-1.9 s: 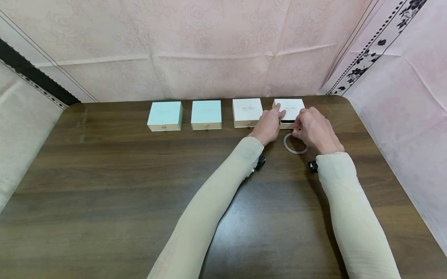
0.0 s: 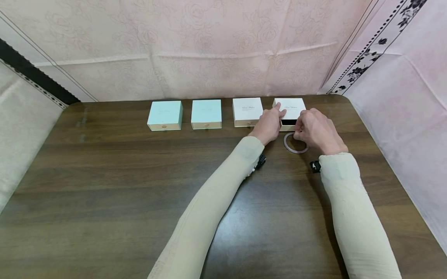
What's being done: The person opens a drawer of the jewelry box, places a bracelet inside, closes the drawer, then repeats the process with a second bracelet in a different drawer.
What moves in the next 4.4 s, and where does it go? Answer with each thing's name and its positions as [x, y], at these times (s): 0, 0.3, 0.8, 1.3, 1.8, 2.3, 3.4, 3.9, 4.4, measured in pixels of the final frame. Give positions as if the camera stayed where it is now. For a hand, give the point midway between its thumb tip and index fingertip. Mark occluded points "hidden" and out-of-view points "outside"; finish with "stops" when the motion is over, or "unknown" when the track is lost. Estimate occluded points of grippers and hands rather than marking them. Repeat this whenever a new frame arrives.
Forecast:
pale lavender bangle bracelet: [296, 143] [296, 143] [296, 143] [296, 143] [297, 145] [298, 147] [298, 149] stops
right hand: [297, 134] [298, 133] [298, 134] [297, 135] [298, 136] [298, 137] [298, 139] [299, 141] [301, 142]

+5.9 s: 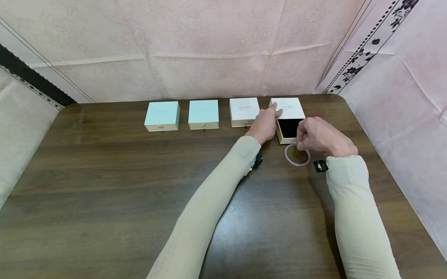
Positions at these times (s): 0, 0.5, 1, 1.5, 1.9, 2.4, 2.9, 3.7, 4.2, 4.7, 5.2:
right hand: [300, 145] [299, 146] [299, 146] [295, 146] [295, 149] [291, 152] [291, 160] [296, 164] [299, 163] [304, 163] [305, 158]

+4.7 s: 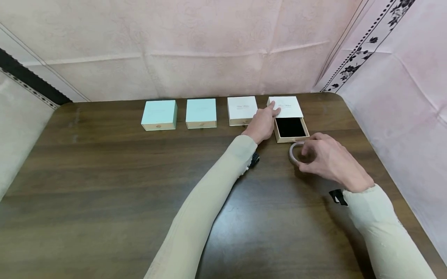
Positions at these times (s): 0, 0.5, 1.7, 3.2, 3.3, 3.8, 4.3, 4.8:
pale lavender bangle bracelet: [301, 153] [303, 150] [299, 139] [293, 130] [293, 129] [293, 128] stops
right hand: [301, 162] [303, 157] [298, 146] [292, 137] [292, 137] [290, 134] stops

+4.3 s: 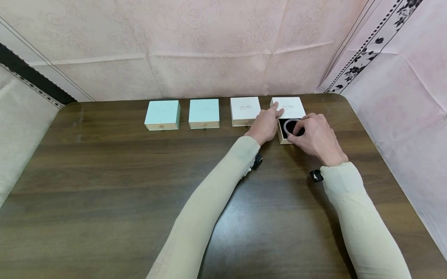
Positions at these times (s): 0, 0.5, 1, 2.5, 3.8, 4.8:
right hand: [291, 137] [291, 137] [289, 137] [290, 133] [293, 144] [296, 145]

